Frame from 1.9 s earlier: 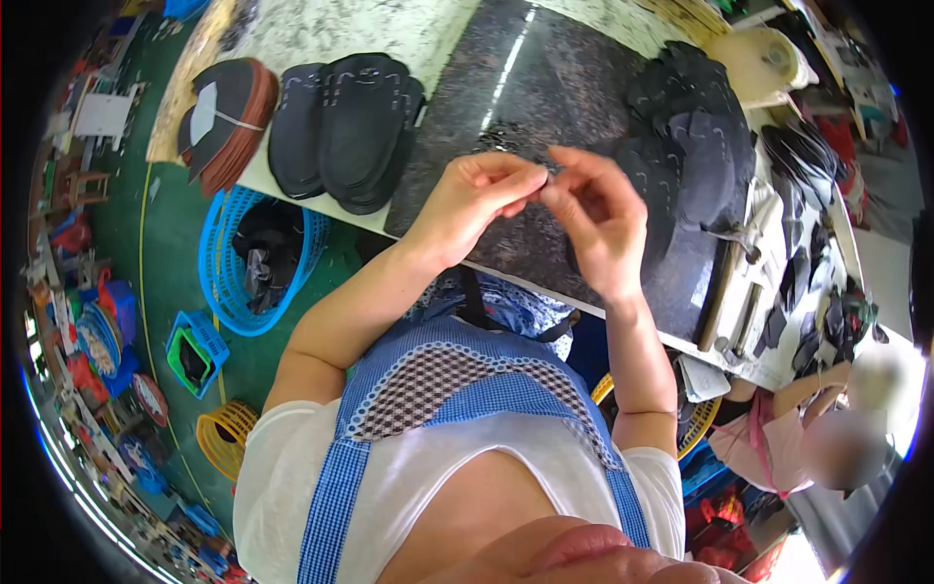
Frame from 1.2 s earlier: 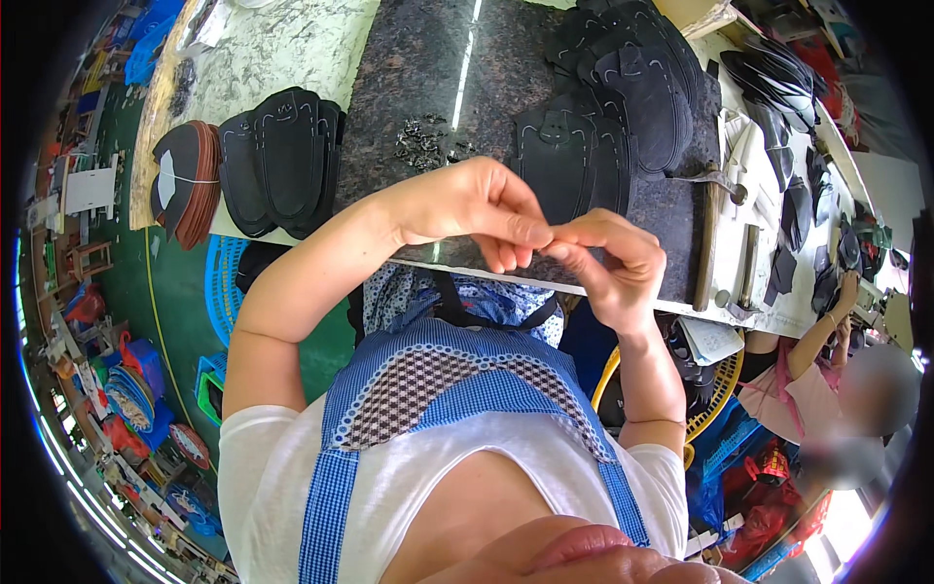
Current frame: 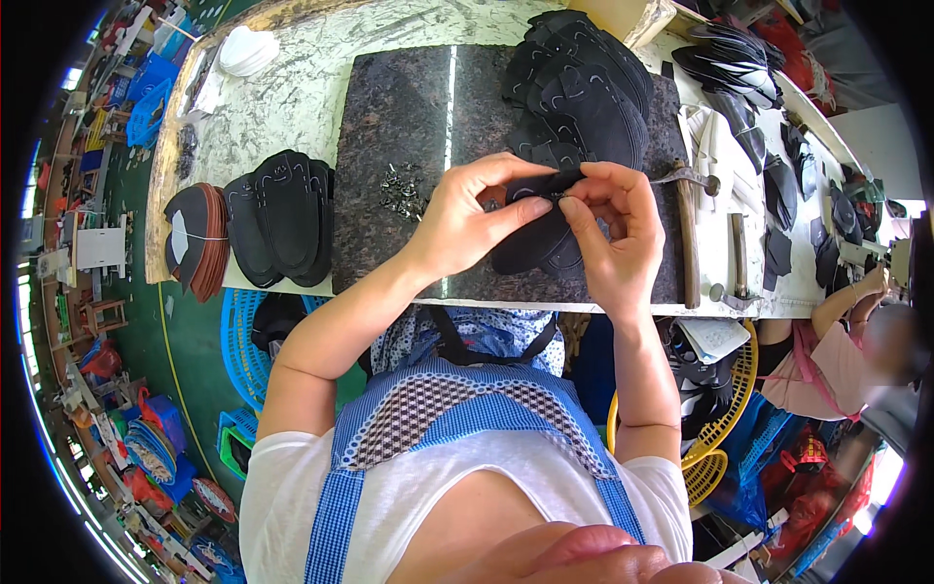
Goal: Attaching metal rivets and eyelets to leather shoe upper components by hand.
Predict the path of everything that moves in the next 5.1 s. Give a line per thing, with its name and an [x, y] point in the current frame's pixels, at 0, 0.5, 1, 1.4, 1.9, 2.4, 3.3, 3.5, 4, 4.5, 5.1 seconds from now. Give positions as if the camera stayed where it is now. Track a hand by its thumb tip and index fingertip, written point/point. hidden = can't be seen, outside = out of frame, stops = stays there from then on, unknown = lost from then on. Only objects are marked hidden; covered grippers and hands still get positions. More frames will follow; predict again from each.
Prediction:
black leather shoe upper: [534, 219] [519, 256] [424, 310] [298, 213] [297, 213] [297, 213] [297, 213] [297, 213] [297, 213] [297, 213] hidden
black leather shoe upper: hidden hidden [529, 182] [529, 182] [529, 182] [529, 182] [554, 205] [559, 213] [534, 211] [446, 203] [236, 392]
small metal rivet: [560, 197] [439, 175] [337, 166] [278, 165] [281, 167] [281, 167] hidden hidden hidden hidden hidden
small metal rivet: hidden hidden hidden hidden [433, 219] [505, 274] [567, 219] [576, 216] [552, 194] hidden hidden
left hand: [541, 209]/[548, 178] [525, 248]/[520, 221] [421, 290]/[417, 275] [276, 165]/[253, 142] [428, 221]/[441, 230] [511, 283]/[499, 291] [531, 192]/[523, 156] [548, 194]/[545, 166] [534, 209]/[544, 175] [463, 228]/[458, 203] [231, 393]/[221, 381]
right hand: [570, 201]/[582, 167] [553, 241]/[555, 228] [446, 285]/[436, 263] [423, 156]/[416, 146] [447, 230]/[439, 208] [504, 300]/[507, 268] [574, 224]/[566, 212] [582, 220]/[572, 205] [564, 198]/[580, 154] [457, 183]/[426, 140] [220, 406]/[221, 383]

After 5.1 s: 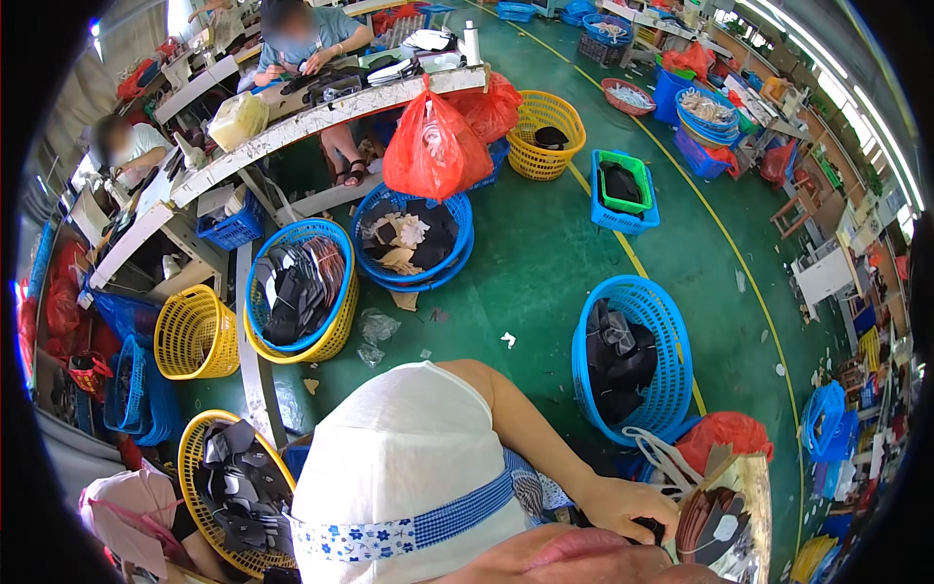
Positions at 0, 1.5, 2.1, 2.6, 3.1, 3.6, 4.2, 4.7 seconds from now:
black leather shoe upper: [649, 529] outside stops
left hand: [650, 546]/[662, 540] outside outside outside outside outside outside outside
right hand: [660, 542]/[659, 546] outside outside [389, 552]/[392, 549] outside outside outside outside

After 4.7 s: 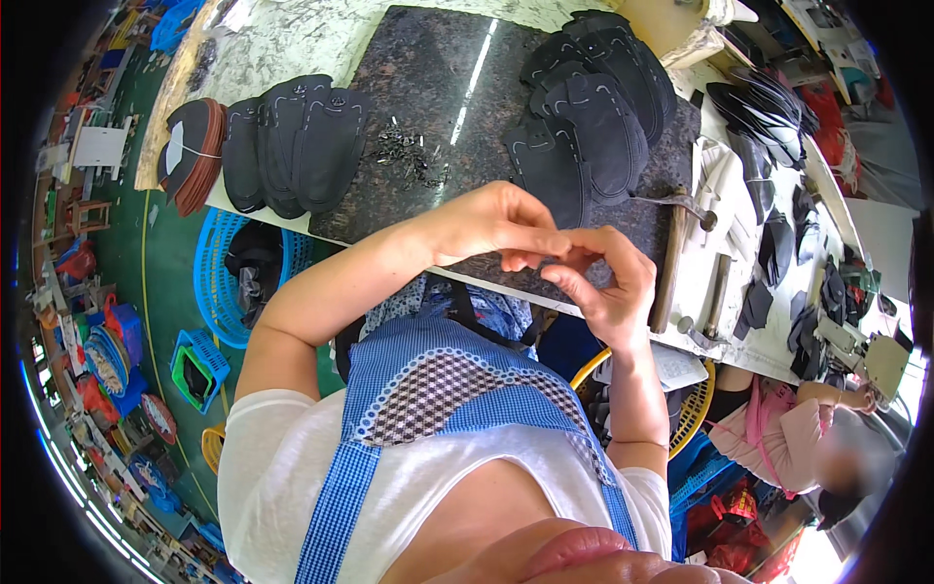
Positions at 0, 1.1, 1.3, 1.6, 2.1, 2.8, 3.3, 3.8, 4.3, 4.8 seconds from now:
black leather shoe upper: [547, 169] [515, 202] [523, 220] [495, 237] [426, 271] [324, 144] stops
small metal rivet: [559, 248] [542, 182] hidden hidden hidden hidden [332, 101] stops
small metal rivet: hidden hidden hidden hidden hidden hidden [478, 173] [546, 208] [610, 197] [612, 154]
left hand: [563, 237]/[551, 258] [529, 200]/[545, 163] [533, 222]/[544, 193] [494, 226]/[495, 205] [413, 256]/[415, 241] [326, 93]/[318, 74] [481, 172]/[503, 180] [543, 206]/[539, 214] [575, 134]/[560, 76] [592, 154]/[603, 119]
right hand: [554, 259]/[560, 239] [556, 190]/[572, 150] [560, 210]/[573, 182] [519, 222]/[528, 209] [435, 252]/[433, 230] [420, 155]/[418, 144] [476, 205]/[486, 162] [544, 232]/[552, 209] [608, 213]/[608, 195] [614, 171]/[632, 149]

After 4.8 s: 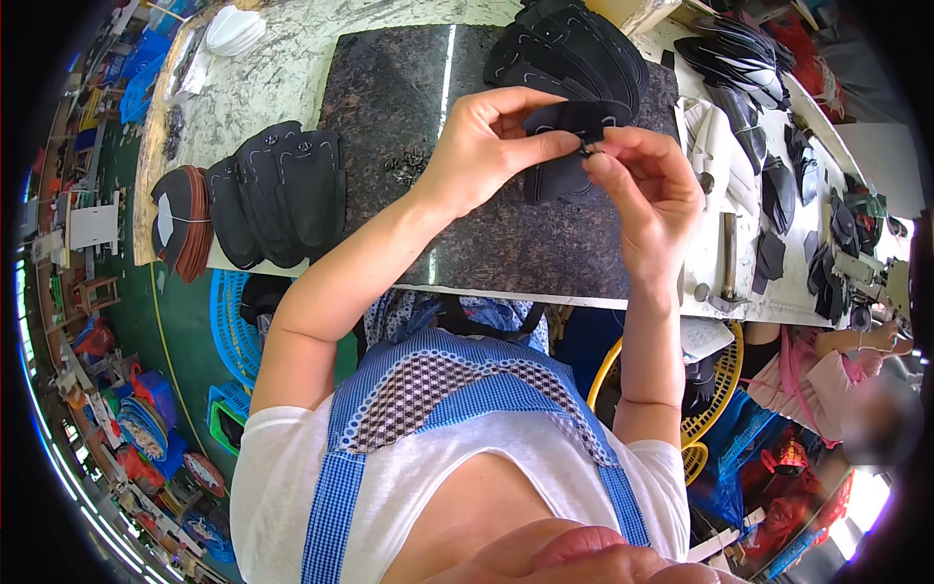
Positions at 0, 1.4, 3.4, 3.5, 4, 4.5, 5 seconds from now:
black leather shoe upper: [569, 149] [502, 269] [330, 190] stops
black leather shoe upper: hidden [552, 116] [552, 116] [552, 116] [561, 129] [559, 150] [532, 198]
small metal rivet: [588, 147] hidden [328, 146] stops
small metal rivet: hidden hidden [559, 188] [564, 177] [584, 151] [576, 142] [554, 193]
left hand: [570, 147]/[575, 108] [514, 254]/[517, 233] [555, 168]/[550, 184] [561, 159]/[552, 175] [543, 109]/[535, 82] [559, 149]/[568, 117] [541, 206]/[552, 178]
right hand: [596, 161]/[610, 134] [530, 246]/[541, 234] [558, 190]/[560, 174] [562, 183]/[564, 166] [591, 156]/[585, 139] [586, 150]/[603, 119] [564, 204]/[572, 182]

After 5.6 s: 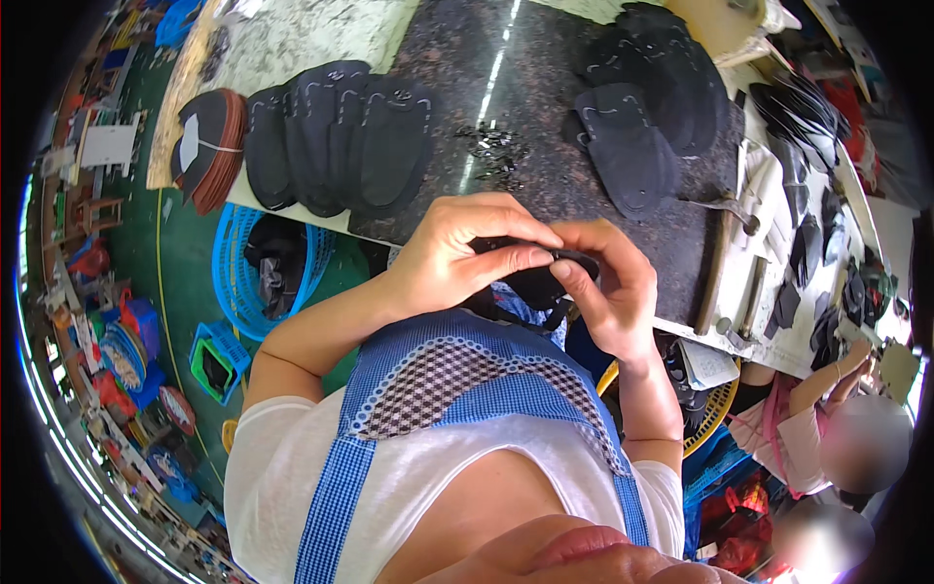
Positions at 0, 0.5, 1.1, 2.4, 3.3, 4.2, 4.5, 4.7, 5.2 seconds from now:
black leather shoe upper: [534, 272] [391, 149] [387, 141] [387, 141] [387, 141] [387, 141] [387, 141] hidden hidden
black leather shoe upper: [625, 149] [625, 149] [625, 149] [619, 143] [654, 182] [584, 300] [525, 292] [412, 147] [388, 136]
small metal rivet: [493, 125] [393, 89] [396, 90] [396, 90] [396, 90] [396, 90] [396, 90] hidden hidden
small metal rivet: hidden hidden [537, 197] [641, 182] [696, 198] [631, 286] hidden hidden hidden
left hand: [540, 261]/[555, 242] [402, 92]/[400, 55] [555, 202]/[560, 210] [597, 132]/[585, 82] [652, 201]/[675, 177] [603, 289]/[622, 273] [532, 277]/[549, 259] [415, 105]/[407, 73] [535, 138]/[528, 143]
right hand: [556, 261]/[566, 239] [539, 150]/[536, 136] [551, 223]/[561, 187] [639, 191]/[630, 178] [682, 203]/[703, 170] [609, 291]/[624, 262] [551, 286]/[565, 258] [550, 148]/[549, 134] [561, 123]/[555, 116]

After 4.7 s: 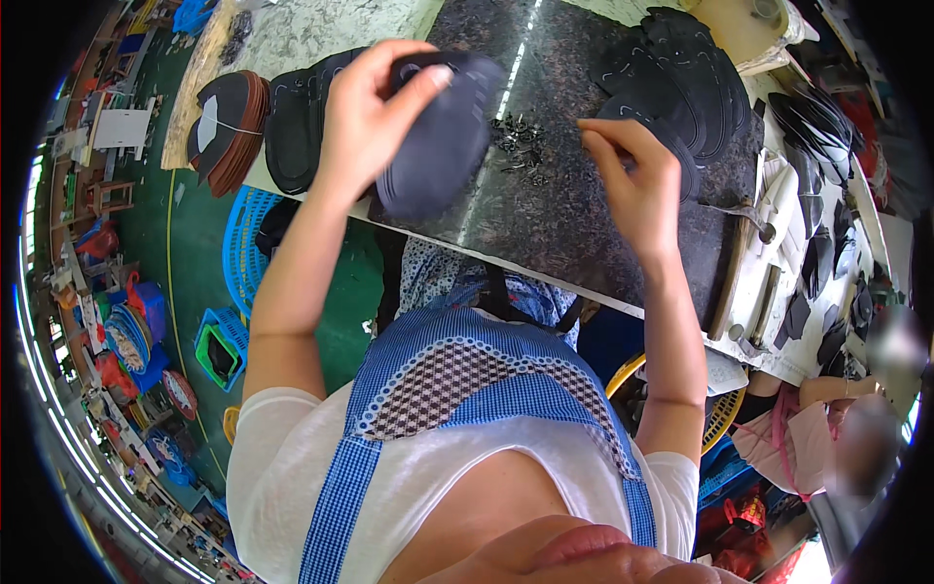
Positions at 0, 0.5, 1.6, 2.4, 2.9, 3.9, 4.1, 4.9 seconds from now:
black leather shoe upper: [441, 134] [416, 122] [416, 122] [416, 122] [416, 122] hidden hidden hidden
black leather shoe upper: [657, 139] [657, 139] [657, 139] [657, 139] [678, 156] [722, 347] [693, 407] [683, 442]
small metal rivet: hidden hidden hidden [658, 194] [692, 194] [726, 368] hidden hidden
left hand: [448, 92]/[441, 60] [567, 132]/[558, 137] [638, 247]/[627, 238] [640, 178]/[624, 158] [660, 147]/[666, 113] [703, 297]/[725, 286] [691, 362]/[716, 353] [686, 414]/[695, 417]
right hand: [580, 144]/[579, 130] [590, 121]/[585, 114] [613, 243]/[613, 218] [654, 208]/[657, 201] [695, 200]/[696, 174] [714, 370]/[727, 372] [689, 422]/[708, 422] [673, 440]/[682, 445]

